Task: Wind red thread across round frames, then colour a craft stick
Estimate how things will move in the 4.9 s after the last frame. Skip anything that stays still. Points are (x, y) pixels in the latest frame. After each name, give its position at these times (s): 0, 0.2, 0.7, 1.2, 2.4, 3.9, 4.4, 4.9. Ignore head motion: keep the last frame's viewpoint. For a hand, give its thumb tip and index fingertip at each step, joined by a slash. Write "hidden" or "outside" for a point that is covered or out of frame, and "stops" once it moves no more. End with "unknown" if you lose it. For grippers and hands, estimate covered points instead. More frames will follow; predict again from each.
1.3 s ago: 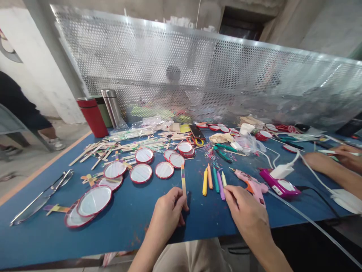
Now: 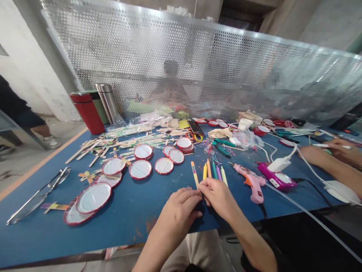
pink hot glue gun: (252, 180) (252, 180) (252, 180) (252, 180) (259, 180) (248, 177) (225, 189) (223, 189)
left hand: (199, 210)/(205, 199) (198, 212)/(202, 195) (202, 220)/(201, 194) (201, 219)/(200, 194) (209, 229)/(206, 206) (206, 226)/(204, 204) (207, 225)/(204, 204) (204, 220)/(204, 205)
right hand: (199, 185)/(200, 195) (201, 187)/(201, 194) (205, 191)/(204, 198) (203, 192)/(201, 198) (256, 188)/(255, 187) (240, 188)/(234, 179) (222, 193)/(218, 199) (218, 194)/(219, 207)

